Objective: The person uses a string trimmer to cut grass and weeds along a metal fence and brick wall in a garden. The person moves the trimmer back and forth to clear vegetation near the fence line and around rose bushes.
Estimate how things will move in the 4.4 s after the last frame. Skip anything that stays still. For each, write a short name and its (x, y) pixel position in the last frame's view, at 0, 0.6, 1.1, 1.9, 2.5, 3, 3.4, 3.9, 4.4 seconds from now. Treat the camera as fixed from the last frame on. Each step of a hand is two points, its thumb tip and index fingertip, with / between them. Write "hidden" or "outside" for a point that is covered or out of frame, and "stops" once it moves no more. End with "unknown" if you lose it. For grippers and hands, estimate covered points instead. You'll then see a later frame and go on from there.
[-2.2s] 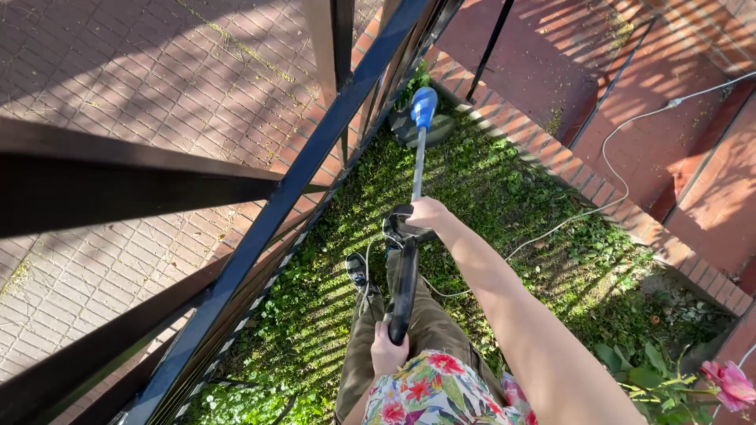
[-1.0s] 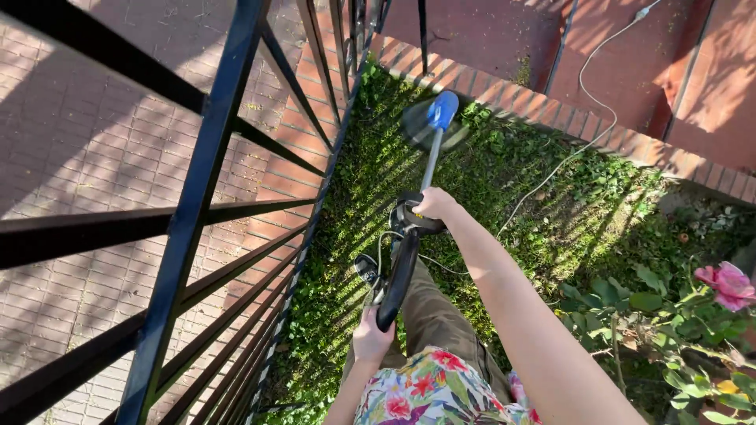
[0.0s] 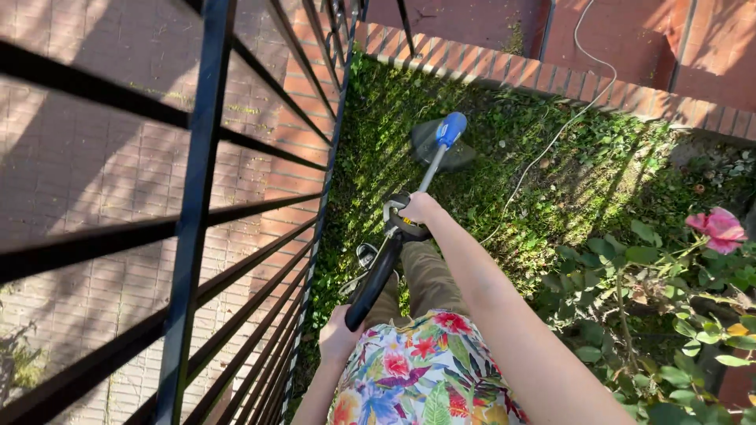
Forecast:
blue and black string trimmer: (411, 210) (358, 251) (379, 187) (356, 296) (360, 218) (359, 208) (356, 280) (356, 355) (371, 368)
left hand: (363, 322)/(352, 309) (353, 375)/(337, 364) (381, 296)/(364, 288) (382, 422)/(366, 411) (388, 325)/(373, 321) (391, 314)/(373, 307) (397, 392)/(377, 382) outside outside
right hand: (403, 213)/(412, 213) (350, 257)/(358, 246) (366, 189)/(377, 177) (354, 293)/(358, 288) (356, 221)/(364, 203) (349, 201)/(360, 191) (348, 278)/(359, 267) (352, 348)/(357, 340) (368, 362)/(372, 350)

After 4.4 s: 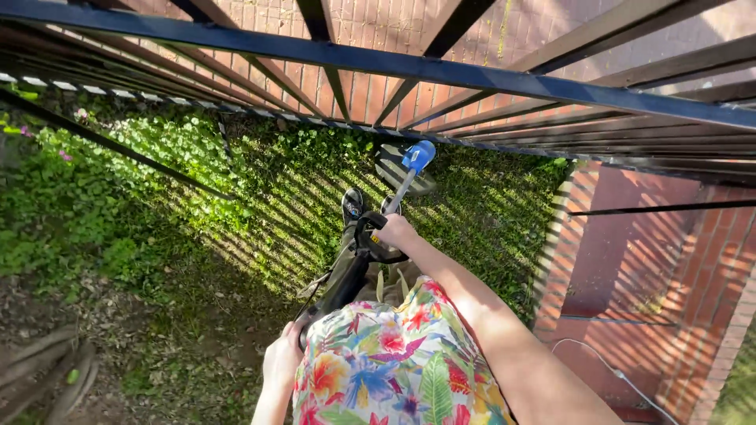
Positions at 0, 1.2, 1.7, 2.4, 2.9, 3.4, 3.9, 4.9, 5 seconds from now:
blue and black string trimmer: (374, 235) (302, 264) (296, 264) (300, 274) (312, 266) (268, 268) (229, 258) (304, 248) (321, 240)
left hand: (310, 342)/(306, 322) (307, 402)/(289, 386) (296, 394)/(282, 381) (291, 402)/(280, 384) (285, 386)/(275, 368) (266, 393)/(254, 377) (249, 378)/(235, 374) (252, 358)/(245, 343) (252, 342)/(249, 324)
right hand: (378, 231)/(383, 232) (298, 271)/(303, 266) (286, 269)/(295, 269) (299, 275)/(307, 273) (315, 261)/(325, 262) (260, 264)/(272, 268) (229, 256)/(238, 257) (301, 242)/(312, 244) (316, 233)/(330, 239)

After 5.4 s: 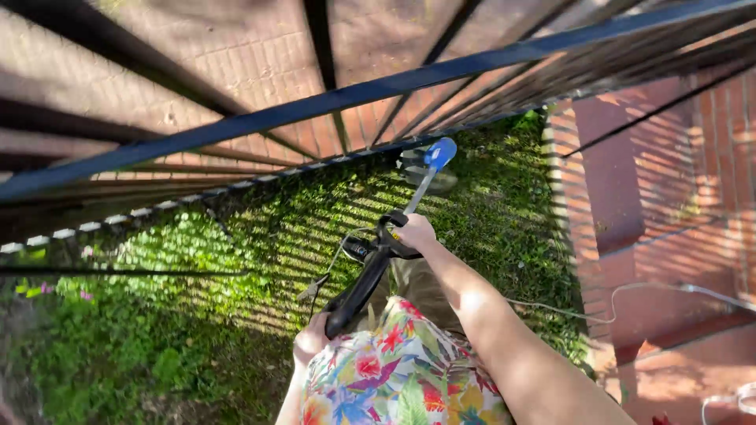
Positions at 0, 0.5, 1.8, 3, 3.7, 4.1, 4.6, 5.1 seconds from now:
blue and black string trimmer: (395, 234) (481, 197) (537, 238) (494, 239) (522, 250) (533, 234) (525, 194) (522, 176)
left hand: (337, 334)/(331, 317) (402, 260)/(394, 245) (453, 225)/(462, 213) (393, 219)/(402, 203) (432, 235)/(440, 221) (450, 234)/(454, 219) (444, 243)/(444, 226) (458, 247)/(452, 237)
right hand: (397, 229)/(401, 228) (483, 196)/(484, 195) (528, 237)/(529, 241) (495, 234)/(493, 236) (522, 250)/(520, 251) (532, 232)/(530, 236) (526, 198)/(523, 198) (521, 172)/(519, 174)

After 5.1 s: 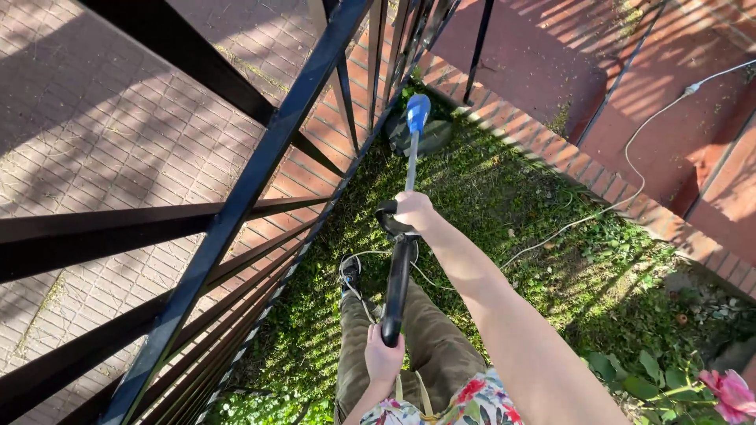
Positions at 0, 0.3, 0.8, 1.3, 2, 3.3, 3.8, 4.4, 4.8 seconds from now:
blue and black string trimmer: (405, 217) (420, 209) (402, 228) (409, 232) (437, 241) (443, 252) (449, 240) (484, 197) (506, 165)
left hand: (400, 334)/(388, 328) (425, 324)/(413, 318) (385, 352)/(372, 342) (398, 353)/(384, 334) (438, 362)/(425, 340) (457, 388)/(454, 347) (457, 239)/(441, 232) (512, 191)/(483, 191) (532, 144)/(510, 153)
right hand: (403, 213)/(404, 213) (420, 203)/(422, 203) (402, 223)/(404, 224) (413, 224)/(414, 223) (440, 234)/(440, 231) (436, 344)/(451, 335) (450, 347)/(456, 343) (502, 313)/(508, 307) (561, 279)/(574, 269)

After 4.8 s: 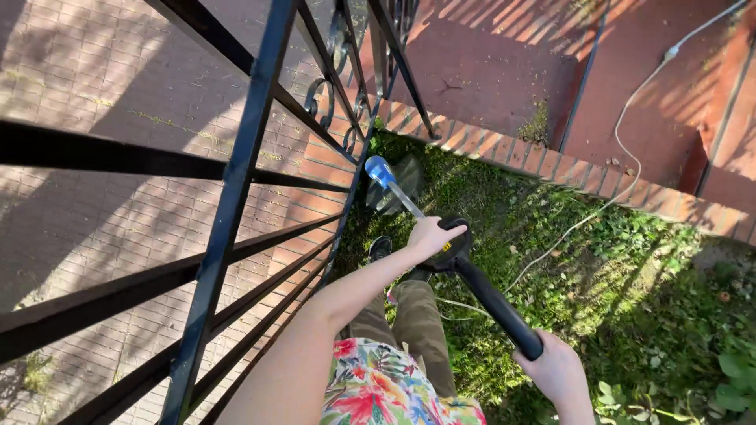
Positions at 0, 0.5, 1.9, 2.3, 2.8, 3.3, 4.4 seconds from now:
blue and black string trimmer: (444, 247) (467, 230) (494, 235) (487, 242) (496, 220) (501, 199) (527, 321)
left hand: (461, 225)/(448, 231) (490, 214)/(474, 225) (495, 230)/(488, 233) (492, 231)/(484, 238) (503, 214)/(494, 218) (495, 185)/(483, 188) (528, 310)/(518, 298)
right hand: (517, 354)/(530, 339) (548, 343)/(560, 327) (624, 315)/(624, 287) (615, 324)/(614, 299) (609, 323)/(601, 294) (596, 302)/(592, 291) outside

